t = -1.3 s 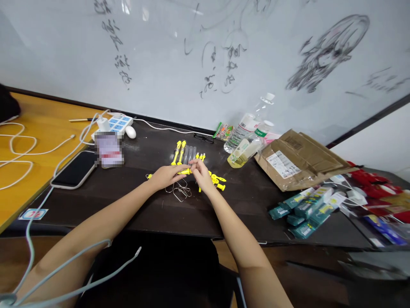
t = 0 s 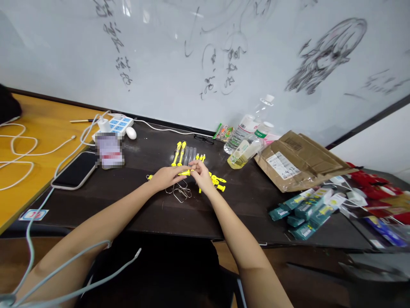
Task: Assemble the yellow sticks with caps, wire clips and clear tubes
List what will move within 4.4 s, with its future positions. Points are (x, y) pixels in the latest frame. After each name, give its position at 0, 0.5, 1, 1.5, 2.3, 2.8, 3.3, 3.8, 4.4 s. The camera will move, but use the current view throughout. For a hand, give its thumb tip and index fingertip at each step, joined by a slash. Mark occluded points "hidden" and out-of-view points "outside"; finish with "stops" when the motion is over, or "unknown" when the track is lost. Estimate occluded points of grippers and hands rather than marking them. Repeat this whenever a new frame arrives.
left hand: (225, 172)/(229, 163) (225, 171)/(229, 163) (225, 171)/(229, 162) (225, 171)/(228, 163) (225, 171)/(228, 161) (218, 163)/(226, 156) (222, 165)/(225, 157) (222, 166)/(223, 161) (221, 166)/(223, 162)
right hand: (230, 165)/(229, 160) (231, 163)/(230, 160) (230, 161)/(229, 162) (234, 165)/(236, 164) (236, 166)/(232, 165) (224, 166)/(227, 169) (223, 166)/(223, 168) (225, 169)/(227, 172) (225, 171)/(223, 169)

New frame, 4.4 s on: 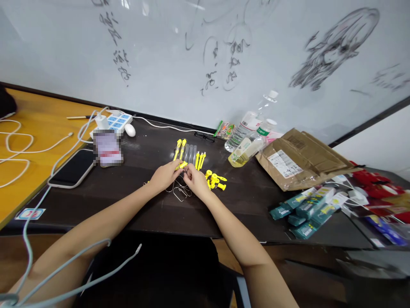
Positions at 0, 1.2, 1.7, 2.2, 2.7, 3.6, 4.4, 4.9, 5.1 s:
left hand: (221, 165)/(222, 160) (223, 164)/(225, 159) (224, 165)/(224, 159) (225, 166)/(222, 167) (224, 166)/(222, 167) (225, 170)/(219, 172) (225, 173)/(219, 171) (226, 167)/(219, 165) (226, 169)/(220, 166)

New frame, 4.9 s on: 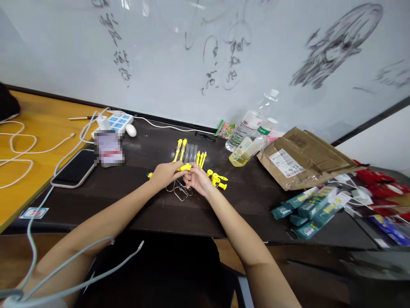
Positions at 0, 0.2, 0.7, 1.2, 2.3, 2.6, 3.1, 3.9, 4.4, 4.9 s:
yellow cap: (186, 168) (187, 168) (186, 174) (187, 172) (190, 169) (190, 167) (183, 159) (187, 167) (188, 171) (189, 176)
metal wire clip: hidden hidden hidden hidden hidden hidden (191, 162) (193, 170) hidden hidden
left hand: (226, 166)/(220, 165) (227, 168)/(221, 165) (226, 173)/(220, 170) (228, 173)/(220, 170) (228, 169)/(222, 166) (228, 169)/(224, 167) (222, 159)/(221, 159) (226, 166)/(224, 168) (226, 171)/(223, 168) (227, 175)/(224, 172)
right hand: (228, 164)/(228, 161) (228, 168)/(227, 161) (231, 169)/(226, 165) (231, 167)/(225, 167) (232, 162)/(234, 162) (235, 162)/(235, 163) (229, 161)/(231, 156) (228, 165)/(236, 172) (230, 163)/(229, 165) (232, 171)/(226, 169)

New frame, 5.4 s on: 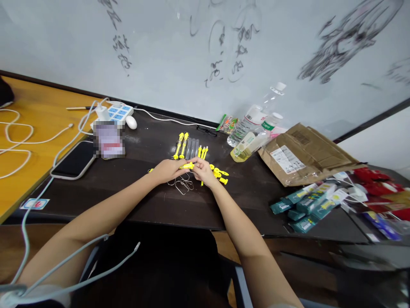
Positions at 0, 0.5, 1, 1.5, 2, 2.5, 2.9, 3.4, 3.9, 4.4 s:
yellow stick with clear tube: (181, 168) (182, 166) (183, 170) (182, 165) (179, 162) (180, 160) (180, 160) (180, 159) (181, 160) (183, 157)
yellow cap: (190, 166) (190, 163) (192, 169) (190, 164) (188, 159) (188, 156) (188, 157) (188, 155) (189, 156) (190, 152)
left hand: (226, 165)/(225, 161) (227, 161)/(225, 159) (228, 166)/(226, 162) (226, 160)/(226, 157) (225, 158)/(222, 158) (226, 156)/(222, 158) stops
right hand: (229, 162)/(228, 159) (233, 157)/(236, 154) (235, 156)/(236, 156) (231, 159)/(230, 157) (225, 157)/(227, 157) (226, 152)/(229, 155) (225, 156)/(229, 157) (225, 151)/(228, 153) (224, 153)/(227, 154) (228, 150)/(229, 151)

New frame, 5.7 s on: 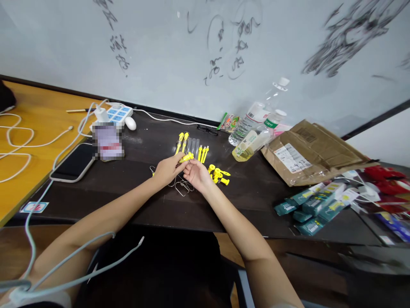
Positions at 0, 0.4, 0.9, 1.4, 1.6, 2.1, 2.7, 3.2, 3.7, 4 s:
yellow stick with clear tube: (181, 161) (184, 167) (186, 173) (188, 173) (185, 170) (179, 160) (180, 160) (181, 162) stops
yellow cap: (188, 157) (192, 162) (196, 171) (200, 165) (197, 169) (195, 168) (193, 168) (197, 162) (200, 164) (200, 164)
left hand: (226, 157)/(225, 155) (229, 163)/(229, 158) (231, 170)/(231, 164) (233, 172)/(232, 166) (230, 168)/(228, 163) (223, 155)/(223, 150) (223, 155)/(223, 151) (224, 158)/(225, 154) (225, 161)/(225, 157) (225, 161)/(225, 157)
right hand: (228, 156)/(230, 156) (229, 156)/(230, 156) (236, 159)/(231, 159) (247, 156)/(243, 157) (241, 160)/(238, 159) (231, 164)/(229, 158) (231, 161)/(229, 158) (235, 157)/(233, 154) (232, 156)/(231, 153) (230, 156)/(229, 156)

